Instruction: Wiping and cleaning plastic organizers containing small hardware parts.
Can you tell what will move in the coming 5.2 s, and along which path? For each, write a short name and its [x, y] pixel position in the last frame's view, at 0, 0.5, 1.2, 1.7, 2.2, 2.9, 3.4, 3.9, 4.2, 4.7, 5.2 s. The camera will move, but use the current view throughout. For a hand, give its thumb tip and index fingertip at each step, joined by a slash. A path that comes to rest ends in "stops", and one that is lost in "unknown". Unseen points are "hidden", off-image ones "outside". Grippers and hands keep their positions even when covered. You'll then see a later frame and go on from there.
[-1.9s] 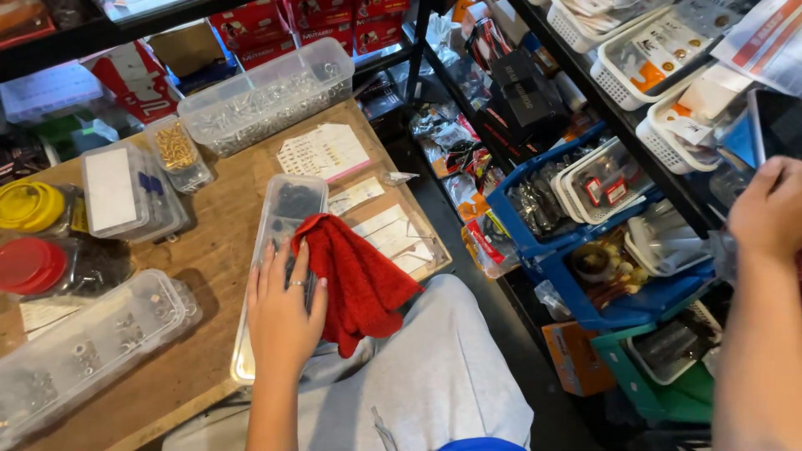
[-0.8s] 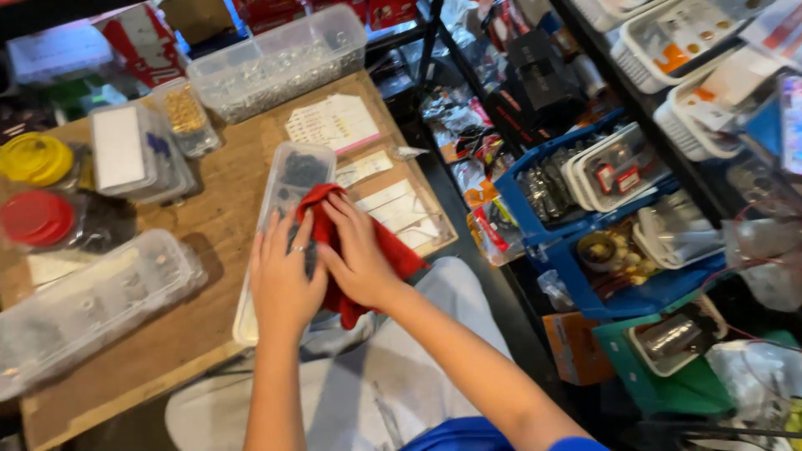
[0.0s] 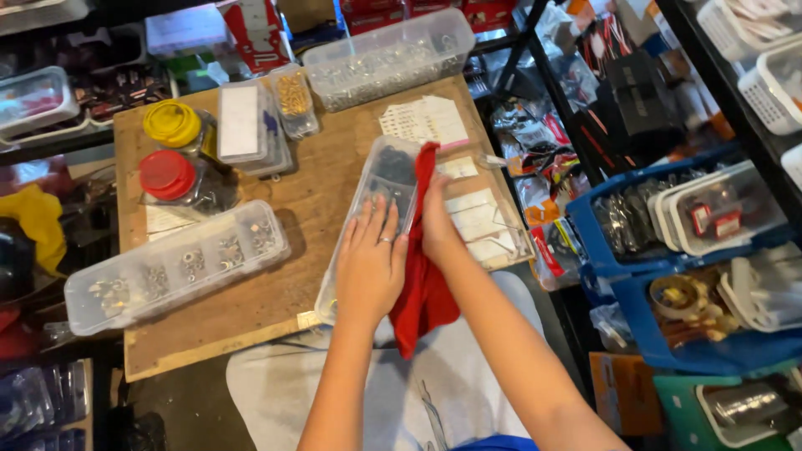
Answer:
clear compartment organizer with black and metal parts: [368, 229] [368, 232] [366, 236] [368, 235] [368, 235] [367, 239] [370, 240] [367, 240] [368, 245] [364, 251] [360, 251]
red cleaning cloth: [422, 266] [409, 283] [414, 264] [411, 266] [406, 271] [412, 265] [421, 260] [421, 258] [434, 247] stops
left hand: [405, 237]/[395, 205] [406, 236]/[395, 204] [404, 238]/[396, 206] [408, 237]/[392, 205] [410, 238]/[392, 207] [413, 239]/[389, 207] [416, 239]/[391, 207] [424, 242]/[390, 209] [419, 240]/[390, 209] [423, 250]/[388, 216] [430, 254]/[385, 217]
right hand: [454, 160]/[422, 159] [415, 248]/[405, 228] [419, 229]/[419, 194] [432, 213]/[412, 190] [437, 218]/[415, 196] [433, 194]/[407, 177] [432, 183]/[408, 170] [422, 181]/[407, 165] [397, 160]/[400, 132] [392, 169]/[408, 138] [397, 175]/[410, 150]

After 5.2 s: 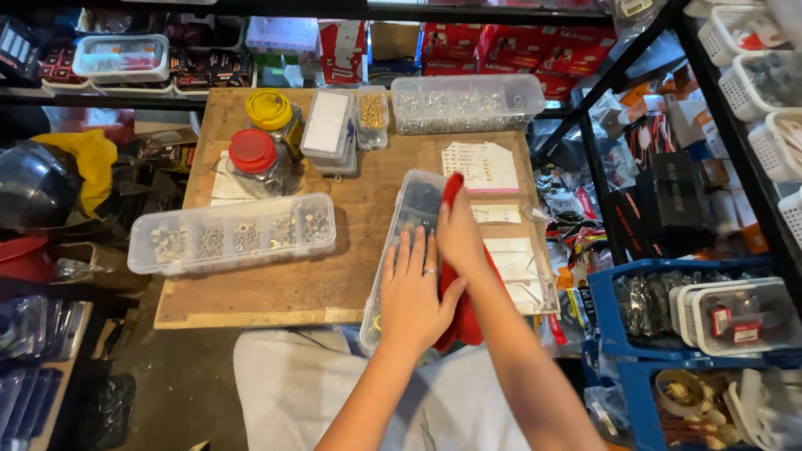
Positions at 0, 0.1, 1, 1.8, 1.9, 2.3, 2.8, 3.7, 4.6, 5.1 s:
left hand: [469, 279]/[432, 236] [470, 279]/[432, 236] [470, 277]/[432, 234] [465, 275]/[430, 233] [467, 277]/[430, 234] [469, 277]/[429, 233] [468, 274]/[430, 234] [460, 267]/[426, 229] stops
right hand: [445, 202]/[460, 183] [447, 193]/[459, 179] [453, 193]/[458, 184] [446, 212]/[457, 186] [443, 236]/[452, 207] [448, 204]/[447, 196] [447, 230]/[450, 210] [437, 183]/[443, 166] [440, 182]/[450, 187] [436, 175]/[443, 183]

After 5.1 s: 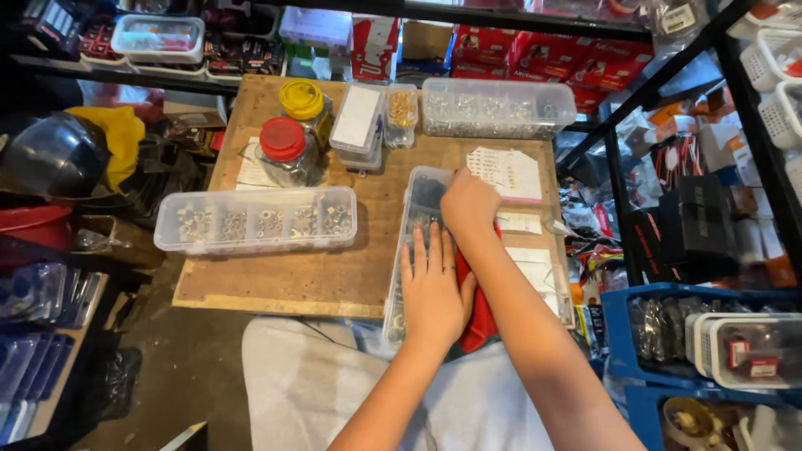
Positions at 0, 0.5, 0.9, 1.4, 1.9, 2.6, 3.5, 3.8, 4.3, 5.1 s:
clear compartment organizer with black and metal parts: [421, 259] [419, 258] [422, 259] [425, 259] [422, 256] [403, 234] [406, 272] stops
red cleaning cloth: [475, 278] [471, 278] [473, 285] [473, 290] [474, 284] [467, 297] [448, 303] [439, 307] [438, 316] [433, 328]
left hand: [478, 275]/[447, 232] [477, 276]/[445, 232] [475, 290]/[445, 235] [479, 298]/[453, 235] [484, 301]/[452, 237] [421, 274]/[433, 221] [423, 311]/[443, 262] [424, 310]/[442, 263] [425, 305]/[446, 260] [429, 306]/[447, 257]
right hand: [458, 180]/[464, 188] [453, 181]/[460, 188] [453, 195]/[457, 204] [461, 197]/[465, 204] [463, 228]/[467, 221] [491, 249]/[498, 238] [471, 255]/[473, 241] [445, 284]/[450, 268] stops

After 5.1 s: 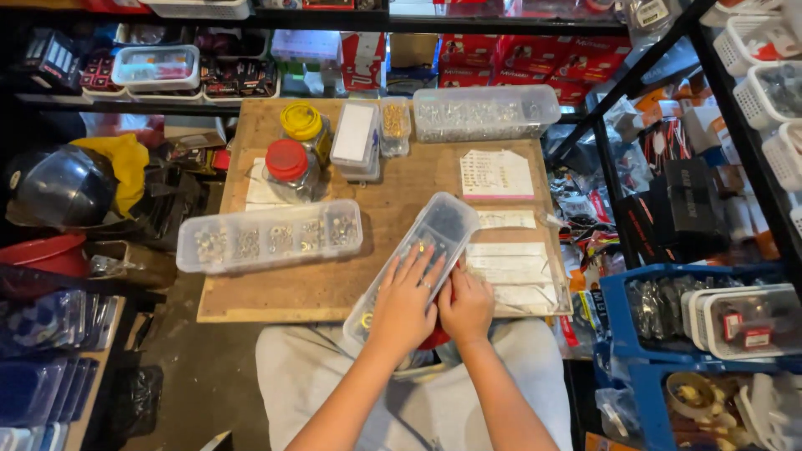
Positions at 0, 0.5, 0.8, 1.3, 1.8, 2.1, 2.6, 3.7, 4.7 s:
red cleaning cloth: [437, 326] [438, 319] [438, 316] [444, 317] [449, 312] [451, 300] [448, 298] [446, 309] [454, 306]
right hand: [447, 282]/[450, 270] [441, 285]/[450, 273] [442, 284]/[450, 270] [466, 273]/[470, 253] [462, 262]/[462, 254] [476, 236]/[475, 233] [474, 242]/[474, 240] [458, 274]/[462, 254] [477, 261]/[477, 250]

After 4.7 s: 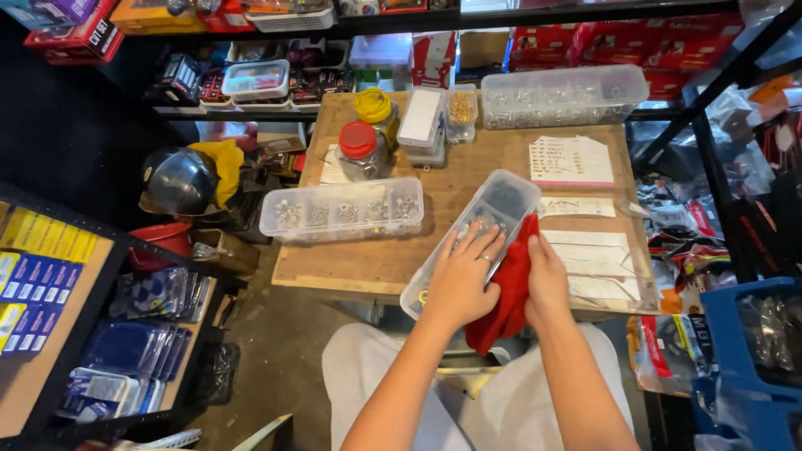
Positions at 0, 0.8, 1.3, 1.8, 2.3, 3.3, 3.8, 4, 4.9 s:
right hand: [534, 239]/[536, 230] [532, 228]/[533, 223] [533, 221]/[532, 215] [522, 246]/[525, 236] [506, 215]/[533, 192] [509, 247]/[522, 222] [512, 230]/[520, 210] [505, 241]/[510, 221] [515, 231]/[517, 211]

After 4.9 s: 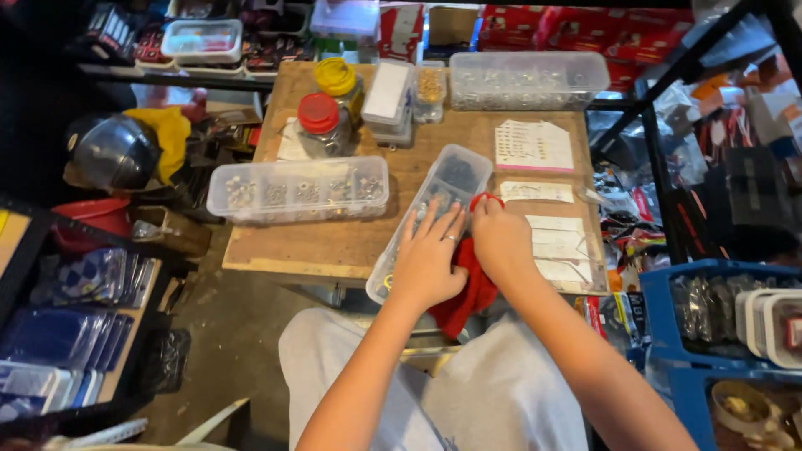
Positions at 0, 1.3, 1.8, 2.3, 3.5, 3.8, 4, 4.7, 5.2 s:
clear compartment organizer with black and metal parts: [430, 228] [424, 226] [425, 227] [427, 224] [418, 220] [418, 219] [415, 219] [423, 221] [426, 229]
red cleaning cloth: [471, 273] [476, 261] [460, 270] [453, 276] [470, 257] [471, 251] [468, 256] [458, 272] [445, 299]
left hand: [457, 272]/[463, 211] [451, 268]/[458, 207] [456, 252]/[458, 208] [417, 230]/[404, 179] [448, 227]/[433, 193] [448, 226]/[433, 193] [446, 226]/[431, 192] [435, 234]/[426, 183] [410, 230]/[421, 192]
right hand: [482, 216]/[485, 196] [491, 198]/[482, 185] [469, 235]/[468, 195] [461, 221]/[466, 198] [470, 182]/[469, 176] [474, 175]/[471, 174] [467, 186]/[467, 184] [463, 234]/[459, 230] [451, 259]/[450, 244]

